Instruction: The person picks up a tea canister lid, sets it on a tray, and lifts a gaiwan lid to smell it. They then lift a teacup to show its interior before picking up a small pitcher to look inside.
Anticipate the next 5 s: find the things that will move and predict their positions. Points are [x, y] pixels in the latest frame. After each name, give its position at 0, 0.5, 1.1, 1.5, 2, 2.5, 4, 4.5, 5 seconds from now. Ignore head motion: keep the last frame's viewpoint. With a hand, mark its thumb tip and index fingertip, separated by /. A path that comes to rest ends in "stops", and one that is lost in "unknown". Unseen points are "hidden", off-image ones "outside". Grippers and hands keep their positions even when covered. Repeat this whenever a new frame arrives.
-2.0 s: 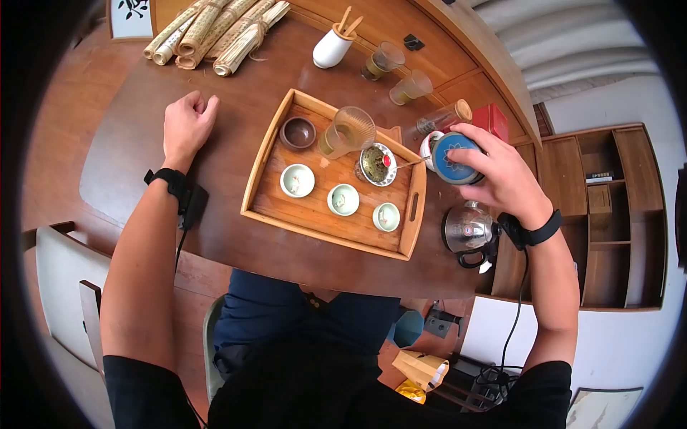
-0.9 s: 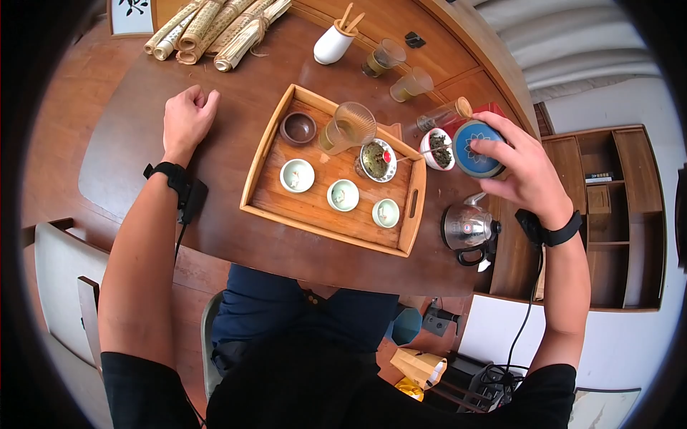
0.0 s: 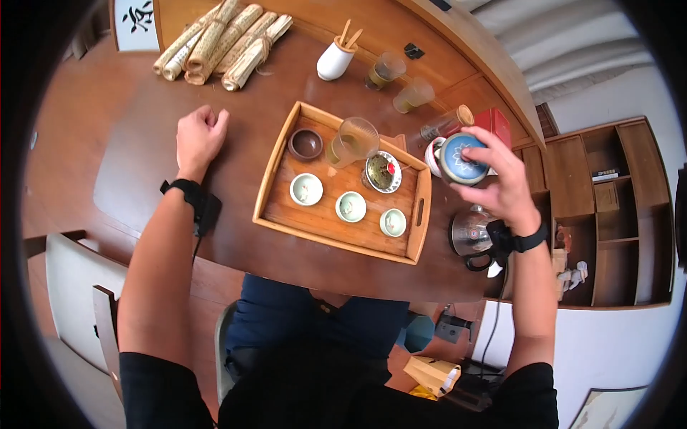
blue teapot with red-knobbed lid: [464, 159] [443, 178] [443, 186] [443, 184] [439, 178] [464, 167] [494, 151] [473, 160] [437, 167]
right hand: [462, 182]/[467, 151] [428, 192]/[451, 169] [429, 205]/[444, 180] [437, 207]/[441, 181] [439, 204]/[435, 177] [465, 196]/[461, 166] [502, 183]/[493, 151] [479, 187]/[474, 158] [429, 185]/[439, 157]

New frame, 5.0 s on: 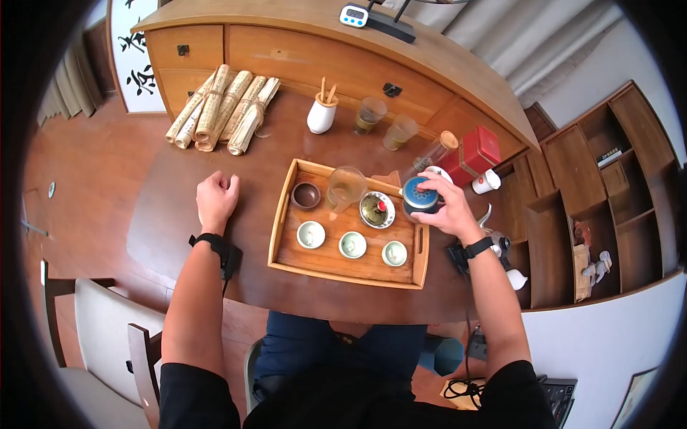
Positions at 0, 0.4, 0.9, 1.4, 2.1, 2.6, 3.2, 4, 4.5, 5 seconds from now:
right hand: [417, 215]/[421, 188] [407, 217]/[422, 184] [415, 220]/[436, 180] [383, 211]/[385, 204] [380, 207]/[387, 199] [371, 227]/[384, 195] [376, 222]/[385, 197] [381, 216]/[386, 207] [400, 209]/[402, 205] [395, 207]/[395, 204]

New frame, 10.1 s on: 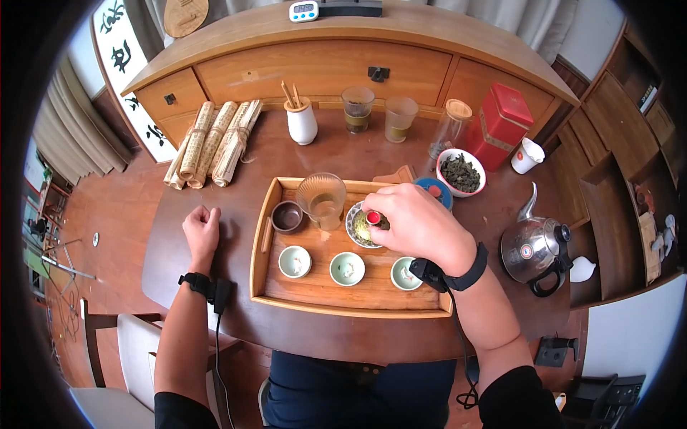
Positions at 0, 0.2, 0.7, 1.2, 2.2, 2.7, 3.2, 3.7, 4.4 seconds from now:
right hand: [376, 222]/[376, 216] [376, 221]/[378, 217] [377, 217]/[374, 213] [378, 220]/[369, 214] [375, 222]/[368, 212] [374, 220]/[371, 216] [363, 230]/[364, 210] [354, 249]/[368, 202] [347, 252]/[357, 218]

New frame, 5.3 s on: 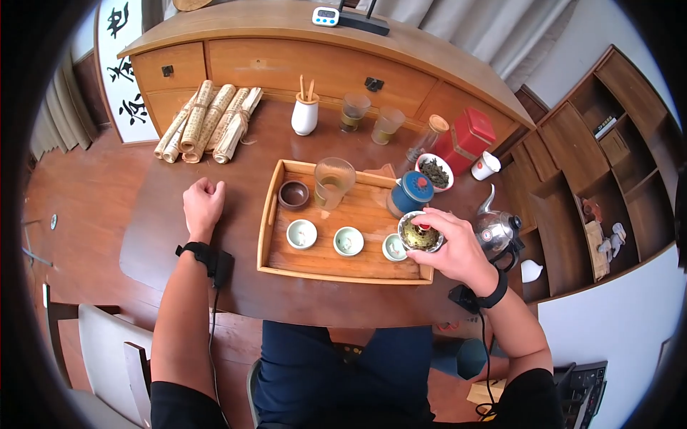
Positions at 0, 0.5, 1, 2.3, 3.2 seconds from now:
right hand: [413, 252]/[417, 221] [424, 263]/[423, 237] [428, 264]/[420, 240] [434, 259]/[415, 235] [427, 256]/[405, 235]

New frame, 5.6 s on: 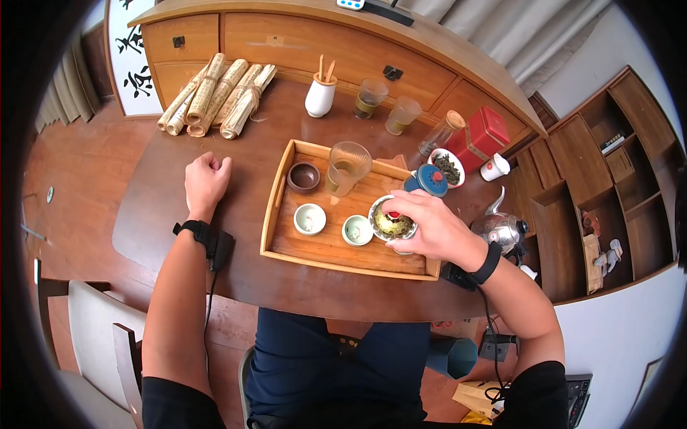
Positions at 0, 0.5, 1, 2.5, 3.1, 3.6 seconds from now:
green gaiwan lid with red knob: [393, 219] [386, 220] [377, 219] [378, 215] [376, 219] [347, 217]
white gaiwan bowl with patterned rim: [392, 220] [386, 220] [377, 220] [378, 216] [376, 219] [347, 217]
right hand: [393, 241]/[387, 212] [393, 243]/[376, 214] [392, 235]/[365, 218] [394, 232]/[370, 218] [385, 241]/[368, 214] [358, 237]/[338, 210]

